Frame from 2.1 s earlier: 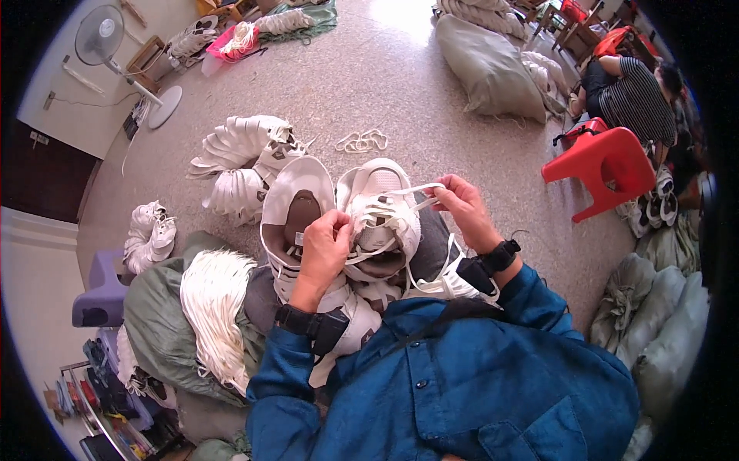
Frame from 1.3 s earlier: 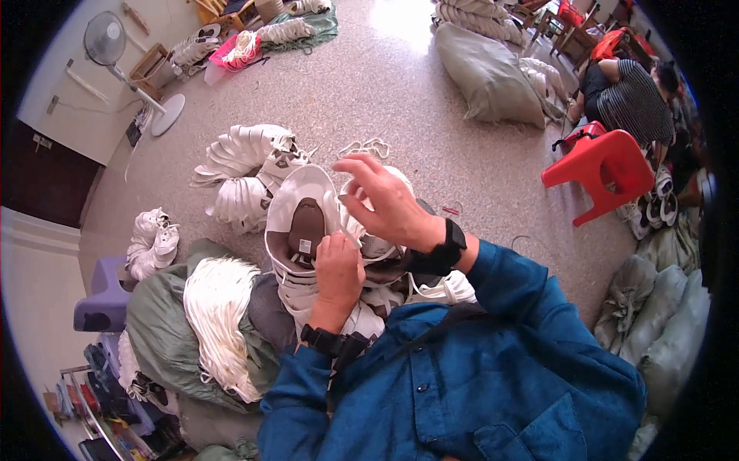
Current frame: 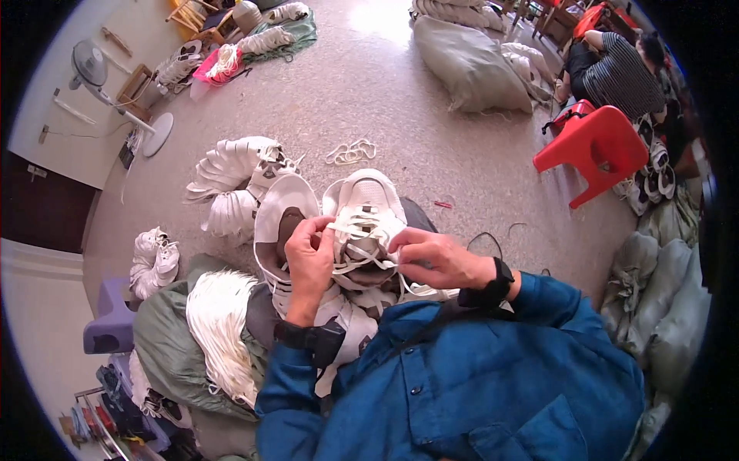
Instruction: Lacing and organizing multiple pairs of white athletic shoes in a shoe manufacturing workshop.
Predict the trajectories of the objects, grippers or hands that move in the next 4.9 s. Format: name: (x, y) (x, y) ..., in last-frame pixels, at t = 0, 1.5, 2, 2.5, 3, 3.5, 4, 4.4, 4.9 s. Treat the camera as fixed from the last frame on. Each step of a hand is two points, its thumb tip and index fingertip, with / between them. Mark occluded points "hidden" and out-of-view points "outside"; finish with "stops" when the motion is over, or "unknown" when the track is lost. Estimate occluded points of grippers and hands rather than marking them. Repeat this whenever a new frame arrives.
white laced shoe upper: (368, 219) (367, 219) (371, 219) (282, 219) (277, 226) stops
left hand: (332, 227)/(334, 221) (322, 235)/(324, 231) (319, 246)/(316, 239) (328, 286)/(321, 281) (338, 280)/(336, 267) (322, 265)/(323, 248) (339, 259)/(334, 253) (341, 256)/(335, 252) (337, 252)/(336, 249)
right hand: (407, 273)/(410, 269) (407, 227)/(398, 224) (389, 219)/(372, 219) (261, 217)/(269, 227) (323, 182)/(319, 192) (359, 236)/(359, 250) (369, 216)/(367, 236) (358, 252)/(351, 250) (350, 248)/(341, 235)

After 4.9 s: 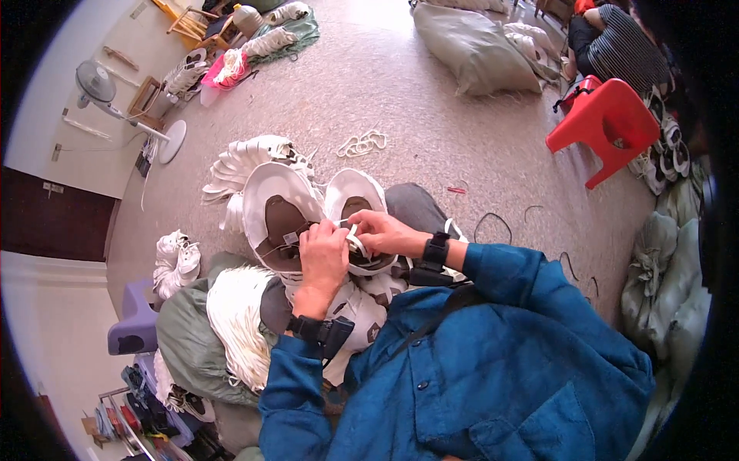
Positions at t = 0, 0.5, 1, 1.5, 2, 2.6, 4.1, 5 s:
white laced shoe upper: (283, 214) (295, 219) (257, 210) hidden hidden hidden hidden hidden
bundle of nested white shoe uppers: (329, 259) (335, 260) (362, 289) (322, 252) (315, 274) (357, 281) (357, 259) (342, 280)
white tying shoelace: (353, 236) (368, 243) (298, 260) (265, 328) (280, 354) (260, 281) hidden (345, 282)
left hand: (346, 240)/(345, 237) (358, 242)/(352, 244) (243, 241)/(263, 259) (230, 308)/(238, 308) (245, 349)/(249, 352) (253, 270)/(259, 275) (385, 250)/(356, 239) (346, 300)/(353, 278)
right hand: (359, 235)/(350, 223) (414, 215)/(405, 215) (416, 273)/(410, 241) (412, 231)/(402, 219) (305, 206)/(298, 169) (445, 228)/(426, 217) (425, 335)/(403, 307) (370, 297)/(352, 283)

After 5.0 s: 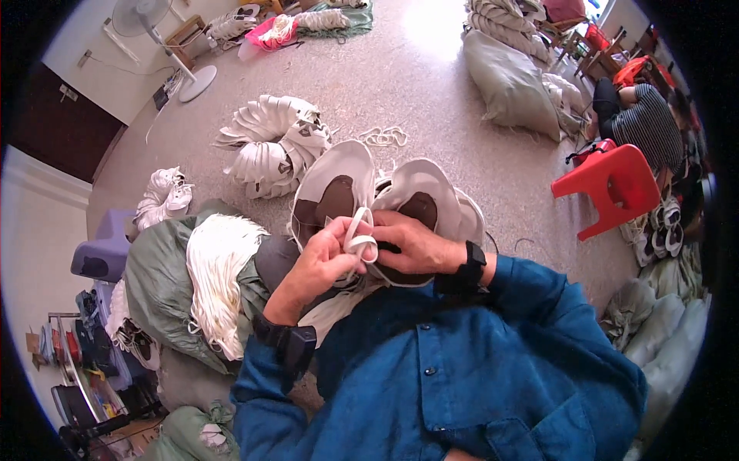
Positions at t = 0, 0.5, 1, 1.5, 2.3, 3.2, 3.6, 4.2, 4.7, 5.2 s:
bundle of nested white shoe uppers: (375, 213) (365, 214) (355, 213) (341, 221) (352, 217) (368, 218) (360, 218) (378, 219) (374, 214) (370, 217)
white tying shoelace: (359, 234) (355, 224) (347, 210) (334, 226) (331, 243) (352, 227) (351, 240) (354, 244) (453, 232) (386, 235)
left hand: (358, 249)/(369, 230) (347, 220)/(356, 215) (332, 207)/(340, 204) (298, 191)/(318, 195) (206, 236)/(225, 241) (313, 205)/(333, 213) (314, 190)/(334, 204) (300, 202)/(309, 214) (414, 263)/(422, 245) (384, 252)/(382, 241)
right hand: (377, 257)/(363, 239) (365, 245)/(372, 238) (359, 203)/(360, 211) (368, 165)/(363, 192) (420, 137)/(406, 145) (403, 235)/(401, 230) (375, 235)/(371, 248) (392, 254)/(403, 253) (398, 257)/(395, 250) (392, 206)/(377, 222)

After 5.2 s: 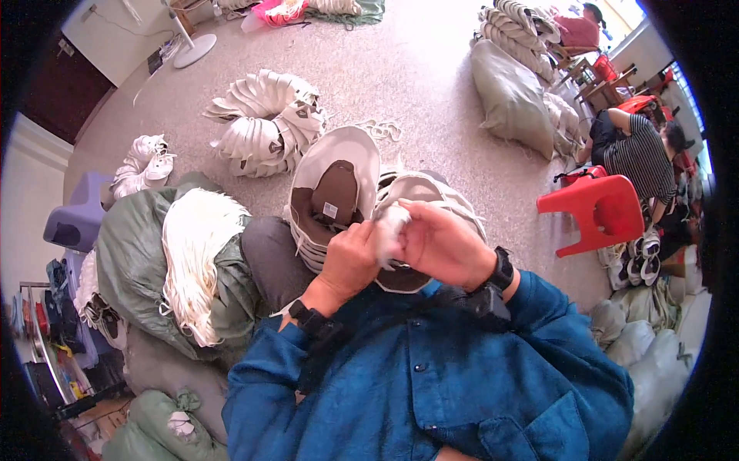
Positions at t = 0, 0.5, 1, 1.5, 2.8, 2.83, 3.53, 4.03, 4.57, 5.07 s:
bundle of nested white shoe uppers: (375, 210) (385, 204) (388, 212) (385, 211) (378, 204) (378, 205) (383, 205) (381, 205) (382, 214) (300, 149)
white tying shoelace: (390, 230) (344, 226) (353, 232) (351, 227) (359, 234) (365, 238) (366, 234) (358, 235) (378, 221) hidden
left hand: (380, 248)/(380, 236) (366, 234)/(372, 230) (358, 233)/(364, 238) (361, 243)/(364, 232) (341, 233)/(343, 248) (331, 224)/(335, 242) (346, 242)/(352, 253) (301, 209)/(310, 234) (373, 232)/(368, 220) (218, 159)/(240, 157)
right hand: (407, 202)/(389, 217) (377, 250)/(363, 232) (364, 239)/(370, 230) (370, 244)/(373, 242) (397, 205)/(394, 231) (404, 193)/(402, 220) (403, 184)/(403, 216) (379, 232)/(389, 235) (466, 217)/(455, 214) (491, 75)/(433, 39)

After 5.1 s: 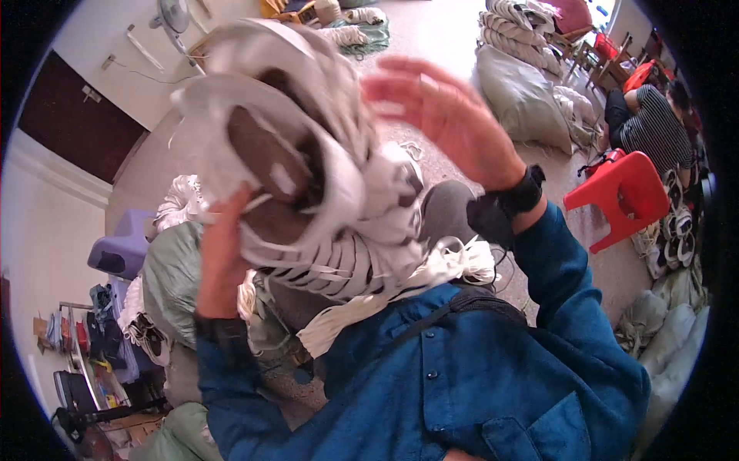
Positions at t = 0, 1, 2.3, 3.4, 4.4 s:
bundle of nested white shoe uppers: (306, 173) (297, 257) (273, 265) (282, 271) (277, 277)
left hand: (241, 186)/(259, 184) (240, 278)/(214, 270) (205, 294)/(206, 280) (176, 259)/(169, 254) (234, 217)/(240, 211)
right hand: (426, 80)/(380, 64) (348, 181)/(334, 194) (301, 218)/(289, 231) (353, 219)/(334, 205) (364, 279)/(339, 265)

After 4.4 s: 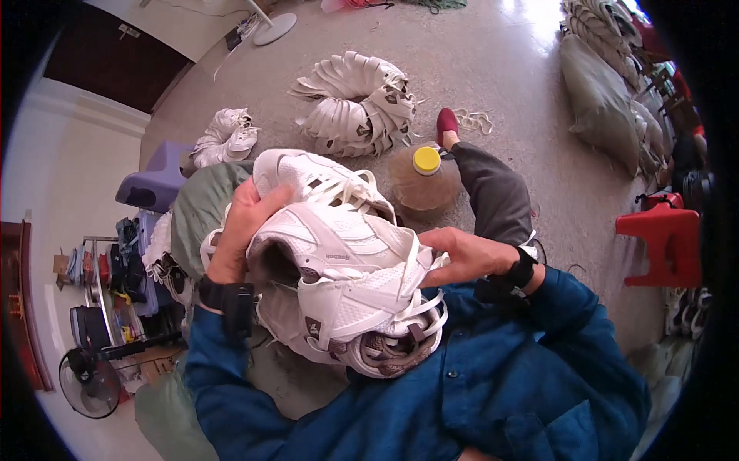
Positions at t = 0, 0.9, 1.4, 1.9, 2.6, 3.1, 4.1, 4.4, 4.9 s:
bundle of nested white shoe uppers: (329, 265) (329, 254) (349, 236) (353, 229) (321, 64) (343, 80) (350, 89) (349, 79) (348, 71)
left hand: (286, 187)/(293, 177) (281, 152)/(285, 146) (304, 236)/(268, 206) (304, 240)/(302, 226) (262, 74)/(264, 63) (352, 108)/(340, 87) (334, 106)/(330, 110) (346, 117)/(328, 98) (359, 108)/(344, 86)
right hand: (425, 284)/(401, 261) (421, 249)/(405, 214) (445, 209)/(434, 192) (447, 212)/(428, 221) (407, 55)/(387, 47) (394, 89)/(408, 81) (396, 76)/(403, 74) (396, 82)/(393, 62) (407, 87)/(394, 70)

